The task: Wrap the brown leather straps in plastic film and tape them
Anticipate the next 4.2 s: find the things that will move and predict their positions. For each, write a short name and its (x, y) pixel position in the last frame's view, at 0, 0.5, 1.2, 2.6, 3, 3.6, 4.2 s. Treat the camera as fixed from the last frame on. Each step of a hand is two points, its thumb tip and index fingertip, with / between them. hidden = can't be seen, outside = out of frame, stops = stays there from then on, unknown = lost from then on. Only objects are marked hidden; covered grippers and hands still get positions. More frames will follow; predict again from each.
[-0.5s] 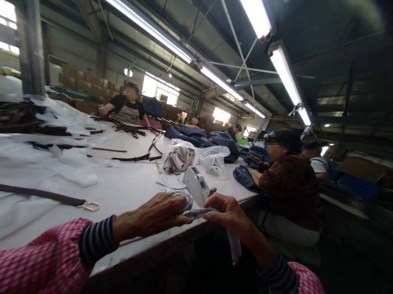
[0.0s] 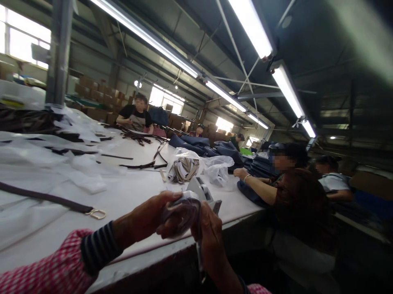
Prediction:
brown strap in plastic film: (183, 211) (160, 200) (136, 218) (145, 217) (145, 195) (146, 184) (152, 190)
white paper strip: hidden hidden (168, 194) (176, 196) (172, 196) (172, 186) (160, 199)
right hand: (201, 207)/(192, 216) (166, 201)/(167, 195) (140, 226)/(140, 216) (186, 194)/(184, 196) (173, 198)/(175, 194) (177, 188)/(178, 190) (164, 210)/(170, 213)

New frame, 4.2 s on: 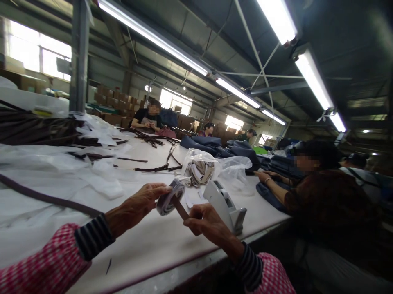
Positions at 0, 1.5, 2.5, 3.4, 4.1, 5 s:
brown strap in plastic film: (171, 198) (180, 229) (178, 221) (176, 221) (178, 230) (181, 228)
white paper strip: (181, 210) (177, 233) hidden hidden (173, 240) (176, 234)
left hand: (173, 188)/(174, 196) (177, 238)/(179, 231) (181, 240)/(180, 237) (178, 231)/(174, 238) (171, 249)/(174, 240) (172, 232)/(177, 235)
right hand: (185, 222)/(192, 225) (182, 237)/(180, 242) (178, 233)/(176, 234) (180, 233)/(176, 239) (186, 250)/(174, 233) (245, 201)/(245, 205)

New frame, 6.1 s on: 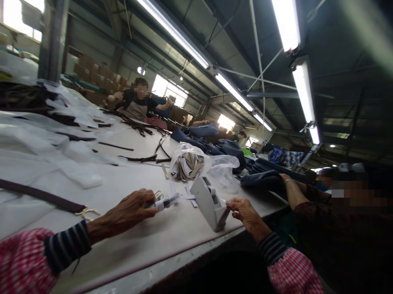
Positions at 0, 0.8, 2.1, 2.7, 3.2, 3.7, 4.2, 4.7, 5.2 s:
brown strap in plastic film: (161, 203) (164, 199) (165, 198) (163, 205) (156, 219) (152, 239) (150, 223) hidden hidden
white paper strip: (160, 205) (163, 201) (165, 199) (169, 194) (168, 200) hidden hidden hidden hidden
piece of clear tape: (224, 203) (229, 214) (169, 204) (174, 194) hidden hidden hidden hidden hidden
left hand: (157, 207)/(150, 212) (163, 203)/(155, 210) (164, 205)/(160, 211) (169, 196)/(160, 213) (163, 196)/(158, 217) (162, 206)/(160, 224) (164, 199)/(152, 219) (130, 182)/(119, 197) (135, 198)/(134, 200)
right hand: (227, 203)/(230, 207) (229, 221)/(234, 225) (167, 202)/(170, 213) (174, 197)/(175, 209) (172, 208)/(177, 207) (171, 223)/(160, 208) (162, 211)/(164, 212) unknown

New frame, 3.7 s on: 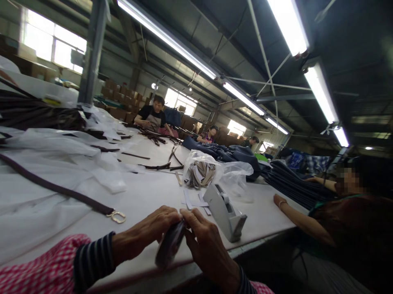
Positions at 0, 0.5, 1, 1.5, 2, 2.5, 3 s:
brown strap in plastic film: (171, 242) (169, 227) hidden hidden hidden hidden hidden
translucent plastic film sleeve: hidden hidden hidden hidden (138, 169) (131, 174) (128, 176)
left hand: (179, 211)/(178, 228) (181, 204)/(170, 223) (151, 188)/(141, 202) (154, 203)/(152, 205) (140, 167)/(139, 162) (136, 172)/(135, 168) (129, 174)/(127, 170)
right hand: (187, 228)/(177, 213) (179, 216)/(180, 217) unknown

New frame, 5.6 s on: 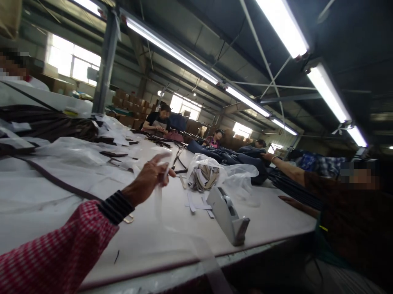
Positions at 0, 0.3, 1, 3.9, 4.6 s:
brown leather strap with gold clasp: hidden hidden hidden (200, 196) (195, 236)
translucent plastic film sleeve: (162, 192) (209, 246) (230, 281) (196, 245) outside
left hand: (167, 164)/(169, 155) (222, 238)/(226, 230) outside (198, 247)/(191, 265) outside

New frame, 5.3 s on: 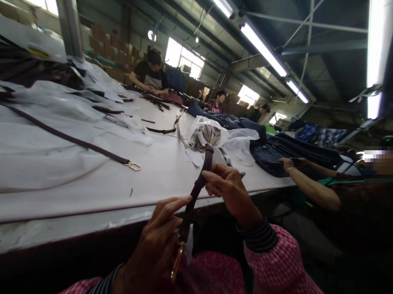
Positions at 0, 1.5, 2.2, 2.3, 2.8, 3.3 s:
brown leather strap with gold clasp: (201, 180) (220, 169) (226, 170) (226, 172) (233, 167) (245, 184)
translucent plastic film sleeve: (187, 243) (183, 228) (188, 231) (190, 233) (192, 220) (214, 233)
left hand: (176, 226)/(192, 226) (191, 223)/(185, 236) (202, 216)/(202, 221) (204, 219)/(204, 222) (227, 194)/(221, 197) (244, 227)/(240, 187)
right hand: (204, 173)/(207, 179) (228, 151)/(233, 157) (239, 154)/(242, 162) (239, 156)/(242, 163) (239, 163)/(238, 172) (248, 185)/(244, 191)

